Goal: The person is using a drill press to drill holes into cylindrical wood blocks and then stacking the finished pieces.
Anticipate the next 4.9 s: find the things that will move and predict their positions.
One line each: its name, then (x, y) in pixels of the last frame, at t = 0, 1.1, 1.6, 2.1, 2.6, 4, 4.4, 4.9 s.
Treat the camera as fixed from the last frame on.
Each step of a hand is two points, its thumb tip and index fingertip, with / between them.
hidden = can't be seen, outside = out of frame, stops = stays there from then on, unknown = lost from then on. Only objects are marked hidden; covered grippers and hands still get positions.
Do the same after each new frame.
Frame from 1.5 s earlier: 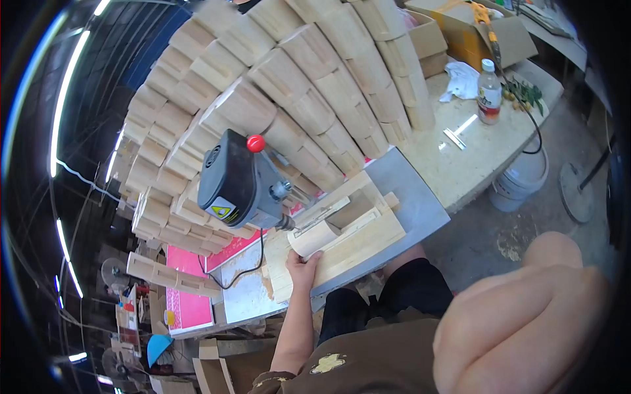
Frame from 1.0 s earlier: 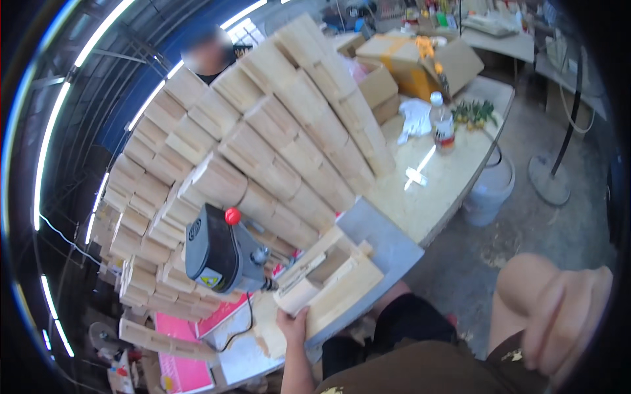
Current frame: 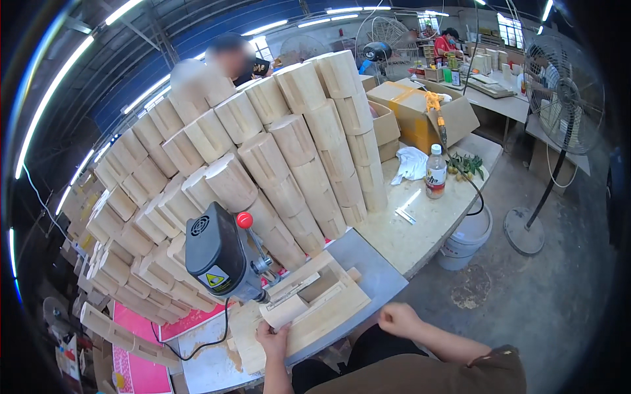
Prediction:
grooved cylindrical wood block: (283, 310) (283, 344) (250, 343) (274, 352) (296, 325) (284, 304) (285, 303) (276, 317)
wooden drilling jig with guide strip: (315, 289) (316, 321) (320, 321) (316, 328) (319, 310) (310, 289) (309, 288) (303, 298)
left hand: (288, 324)/(278, 319) (283, 358)/(271, 350) (235, 348)/(239, 345) (254, 351)/(262, 356) (285, 340)/(279, 336) (293, 326)/(273, 313) (293, 323)/(270, 310) (286, 332)/(267, 322)
right hand: (380, 324)/(385, 321) (329, 312)/(324, 303) (353, 306)/(341, 297) (337, 315)/(326, 305) (328, 308)/(319, 298) (317, 297)/(315, 266) (315, 303)/(319, 262) (307, 315)/(313, 275)

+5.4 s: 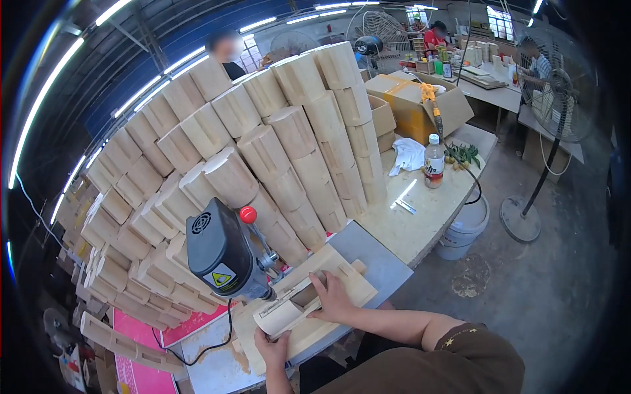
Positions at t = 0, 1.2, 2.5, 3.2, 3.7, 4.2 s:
grooved cylindrical wood block: (277, 316) (279, 315) (285, 306) (287, 309) (289, 306) (303, 297)
wooden drilling jig with guide strip: (305, 296) (306, 294) (312, 288) (313, 291) (314, 291) (327, 281)
drill press lever with red knob: (248, 216) (248, 216) (248, 216) (275, 238) (303, 279) (253, 210)
left hand: (287, 331)/(269, 321) (288, 332)/(272, 323) (287, 329)/(272, 318) (291, 331)/(277, 320) (293, 330)/(278, 319) (306, 321)/(288, 310)
right hand: (310, 315)/(310, 273) (310, 314)/(311, 273) (310, 261)/(309, 224) (269, 232)/(276, 222) (303, 284)/(307, 285) (239, 201)/(254, 201)

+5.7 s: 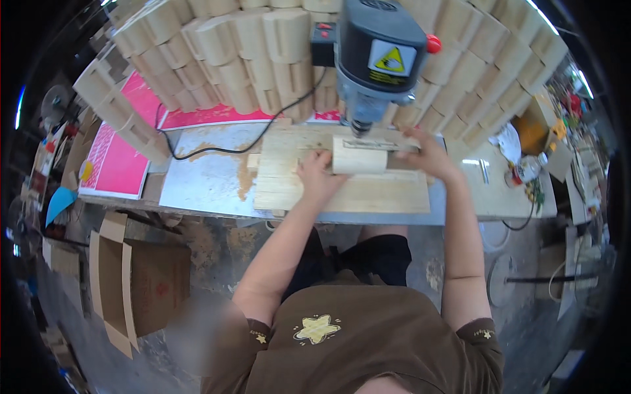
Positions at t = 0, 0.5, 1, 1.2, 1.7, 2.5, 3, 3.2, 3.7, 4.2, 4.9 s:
grooved cylindrical wood block: (359, 156) (245, 160) (168, 183) (170, 166) (167, 168) (162, 171) stops
grooved cylindrical wood block: hidden hidden hidden hidden hidden hidden hidden hidden outside outside (277, 139)
wooden drilling jig with guide strip: (392, 158) (382, 205) (367, 197) (372, 198) (361, 194) (363, 200) (368, 199) (370, 202) (367, 205) (371, 209) (366, 202)
left hand: (350, 176)/(336, 159) (235, 156)/(234, 145) (177, 180)/(162, 171) (176, 171)/(162, 162) (167, 156)/(150, 144) outside outside (307, 265)/(315, 268) outside outside (260, 147)/(253, 119)
right hand: (406, 141)/(407, 126) (420, 203)/(419, 191) (406, 202)/(405, 189) (410, 204)/(409, 190) (389, 205)/(390, 187) (397, 208)/(398, 191) (400, 209)/(402, 192) (400, 209)/(403, 194) (403, 219)/(404, 203) (401, 224)/(404, 208) (399, 210)/(399, 192)

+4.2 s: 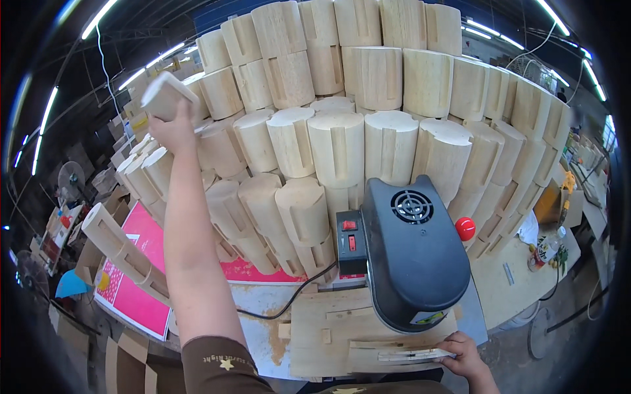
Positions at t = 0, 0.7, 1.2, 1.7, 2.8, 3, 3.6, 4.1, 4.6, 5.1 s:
grooved cylindrical wood block: (169, 98) (317, 352) (348, 371) (350, 372) (380, 370) (383, 364) (394, 368) (392, 368) (376, 331) (371, 328)
wooden drilling jig with guide strip: (404, 357) (399, 353) (402, 344) (402, 347) (408, 347) (412, 345) (420, 350) (416, 347) (405, 314) (405, 312)
left hand: (184, 104)/(155, 109) (296, 343)/(285, 314) (339, 355)/(340, 336) (340, 353)/(339, 338) (335, 331)/(348, 330) (331, 324)/(345, 321) (367, 320)/(382, 309) (320, 347)/(309, 330) (368, 340)/(350, 319) (356, 339)/(347, 322)
right hand: (434, 362)/(436, 349) (432, 352)/(430, 337) (427, 335)/(423, 322) (428, 335)/(422, 324) (419, 345)/(414, 333) (425, 342)/(422, 330) (435, 346)/(433, 334) (433, 342)/(430, 330) (419, 308)/(419, 292) (462, 248)/(463, 222)

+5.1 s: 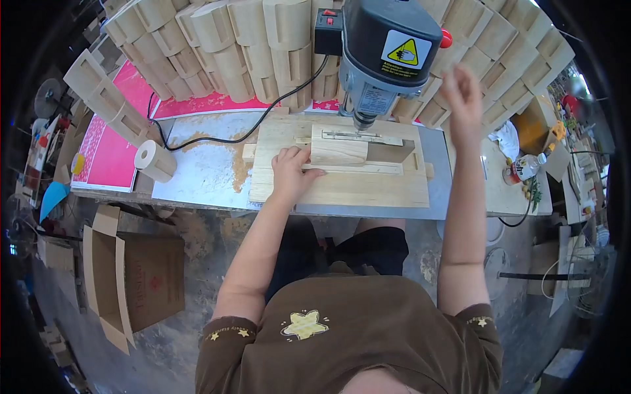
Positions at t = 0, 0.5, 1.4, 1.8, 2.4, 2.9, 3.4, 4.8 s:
grooved cylindrical wood block: (339, 146) (339, 147) (356, 149) (355, 151) (357, 151) (356, 149) (280, 160) (355, 175)
wooden drilling jig with guide strip: (376, 153) (376, 154) (390, 156) (390, 157) (390, 159) (391, 156) (367, 167) (386, 181)
drill press lever with red knob: (445, 39) (445, 96) (442, 42) (444, 94) (422, 136) (442, 41) stops
left hand: (321, 173)/(314, 151) (321, 175)/(314, 148) (337, 175)/(330, 152) (338, 175)/(331, 153) (338, 175)/(332, 153) (342, 173)/(333, 152) (272, 174)/(265, 167) (338, 202)/(325, 173)
right hand: (442, 80)/(446, 63) (444, 78)/(449, 93) (437, 26)/(435, 40) (441, 82)/(442, 98) (412, 142)/(411, 140) (426, 57)/(423, 56) (397, 163)/(398, 150) (391, 182)/(399, 160)

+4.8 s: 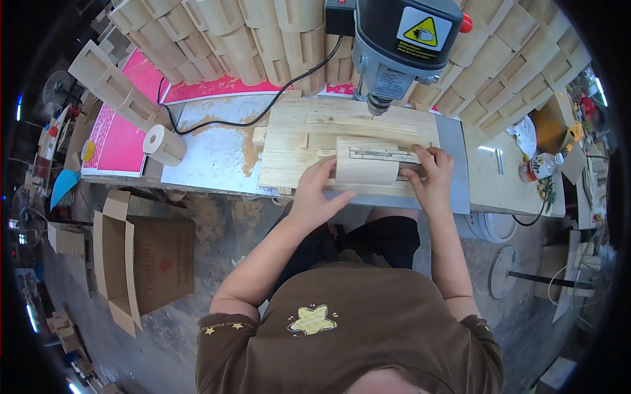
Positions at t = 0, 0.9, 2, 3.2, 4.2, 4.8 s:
grooved cylindrical wood block: (367, 162) (353, 131) (349, 133) (371, 135) (324, 146) (316, 178)
wooden drilling jig with guide strip: (399, 168) (390, 139) (387, 140) (403, 144) (383, 155) (368, 180)
drill press lever with red knob: (464, 24) (464, 24) (446, 113) (429, 128) (460, 25) (460, 25)
left hand: (349, 189)/(336, 158) (332, 158)/(327, 133) (331, 161)/(324, 135) (351, 160)/(345, 136) (308, 163)/(302, 150) (298, 163)/(293, 183)
right hand: (405, 170)/(413, 148) (473, 20)/(469, 14) (441, 115)/(440, 118) (419, 136)/(419, 130) (408, 154)/(412, 139) (391, 175)/(393, 158)

